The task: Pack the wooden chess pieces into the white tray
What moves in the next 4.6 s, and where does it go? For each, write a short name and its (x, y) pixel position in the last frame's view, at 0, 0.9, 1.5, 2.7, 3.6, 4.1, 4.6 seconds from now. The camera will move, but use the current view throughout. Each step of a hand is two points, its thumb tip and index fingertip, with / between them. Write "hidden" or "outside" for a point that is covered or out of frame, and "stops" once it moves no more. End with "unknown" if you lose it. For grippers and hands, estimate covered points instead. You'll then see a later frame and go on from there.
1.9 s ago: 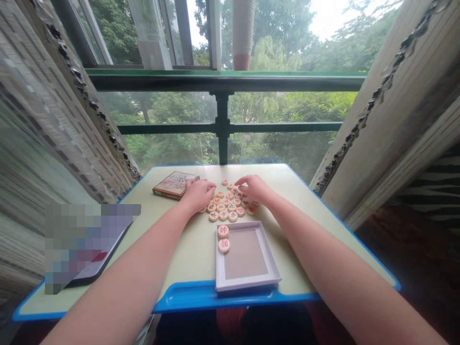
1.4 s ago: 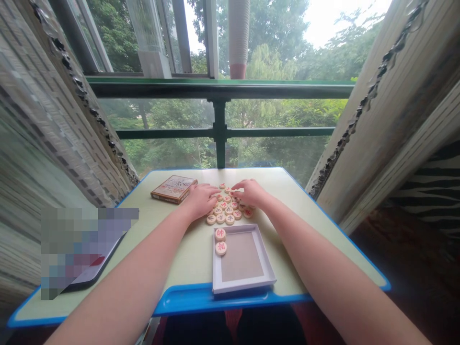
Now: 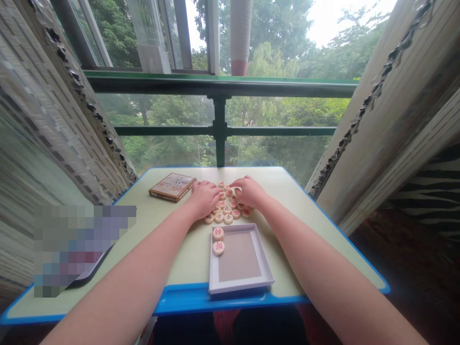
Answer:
left hand: (219, 194)/(224, 194) (218, 194)/(224, 195) (224, 198)/(224, 200) (226, 201)/(226, 199) (222, 191)/(223, 189) stops
right hand: (236, 189)/(229, 188) (238, 198)/(234, 198) (234, 202)/(234, 199) (229, 199)/(229, 195) (228, 192)/(227, 189) stops

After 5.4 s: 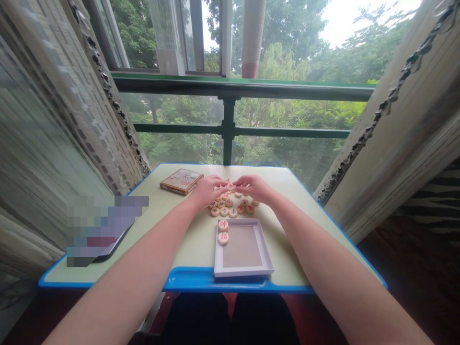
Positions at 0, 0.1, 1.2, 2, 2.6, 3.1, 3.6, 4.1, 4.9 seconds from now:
round wooden chess piece with red character: (230, 186) (230, 185) (230, 187) hidden hidden hidden (227, 182) (229, 180) (227, 218)
left hand: (228, 187)/(229, 185) (229, 187)/(229, 185) (229, 189)/(229, 187) (219, 189)/(223, 188) (211, 188)/(217, 187) (213, 186)/(221, 185) (227, 184)/(228, 178) (227, 183)/(230, 179) (225, 223)/(225, 216)
right hand: (233, 190)/(233, 187) (234, 188)/(233, 187) (234, 191)/(233, 189) (251, 188)/(247, 188) (236, 188)/(234, 189) (235, 190)/(233, 187) (228, 185)/(231, 183) (232, 185)/(231, 180) (229, 223)/(231, 218)

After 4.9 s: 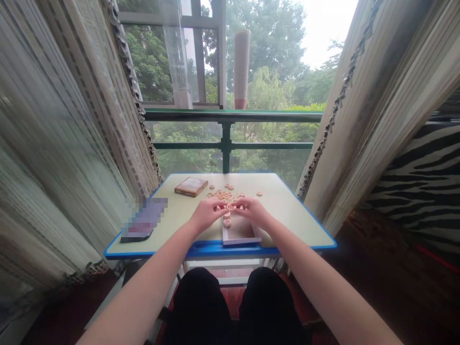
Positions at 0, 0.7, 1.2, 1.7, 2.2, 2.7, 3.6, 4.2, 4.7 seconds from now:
round wooden chess piece with red character: (229, 206) (227, 218) stops
left hand: (228, 210)/(228, 206) (224, 221)/(226, 220) (224, 222)/(227, 220) (224, 222)/(225, 221) (224, 221)/(225, 221) (224, 222)/(225, 221) (234, 195)/(234, 191) (252, 185)/(250, 185) (253, 192)/(252, 192)
right hand: (231, 209)/(232, 207) (229, 223)/(229, 221) (228, 225)/(231, 221) (228, 223)/(231, 221) (229, 222)/(231, 220) (230, 221)/(231, 220) (247, 194)/(244, 195) (260, 192)/(257, 189) (257, 195)/(258, 195)

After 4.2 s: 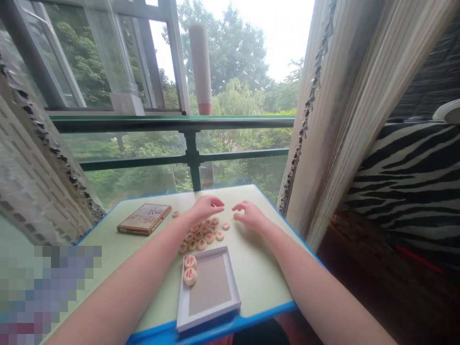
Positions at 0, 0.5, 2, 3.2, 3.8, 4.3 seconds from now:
round wooden chess piece with red character: hidden (234, 217) (230, 219) (229, 204) (211, 231) (201, 262)
left hand: (225, 208)/(224, 207) (227, 217)/(227, 215) (227, 219)/(226, 220) (229, 206)/(229, 204) (211, 235)/(210, 230) (190, 274)/(192, 247)
right hand: (236, 214)/(232, 210) (233, 219)/(235, 217) (231, 220)/(231, 218) (230, 208)/(231, 206) (214, 234)/(211, 228) (206, 268)/(205, 258)

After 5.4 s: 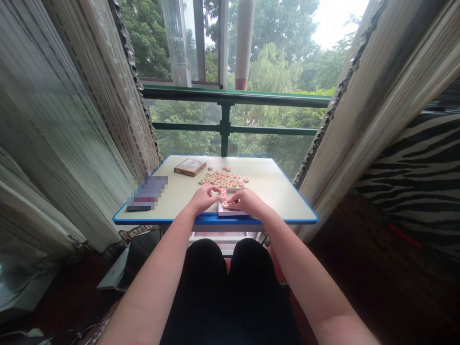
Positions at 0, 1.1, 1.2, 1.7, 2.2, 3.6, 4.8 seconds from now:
left hand: (220, 196)/(221, 193) (215, 195)/(220, 194) (215, 194)/(221, 194) (216, 194)/(221, 195) (215, 194)/(220, 195) (218, 197)/(227, 190) (231, 176)/(234, 178)

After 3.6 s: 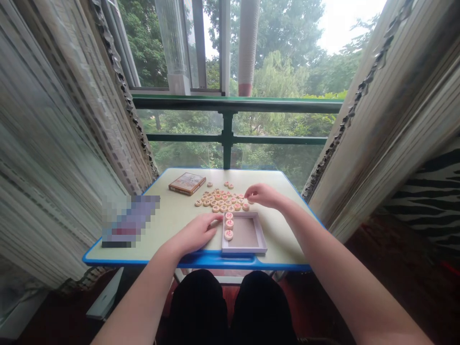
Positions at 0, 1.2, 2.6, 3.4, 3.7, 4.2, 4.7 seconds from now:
left hand: (214, 228)/(226, 218) (232, 197)/(236, 199) (218, 192)/(225, 189) (227, 194)/(228, 193) (227, 194)/(228, 195) (220, 191)/(225, 188) (229, 200)/(230, 199)

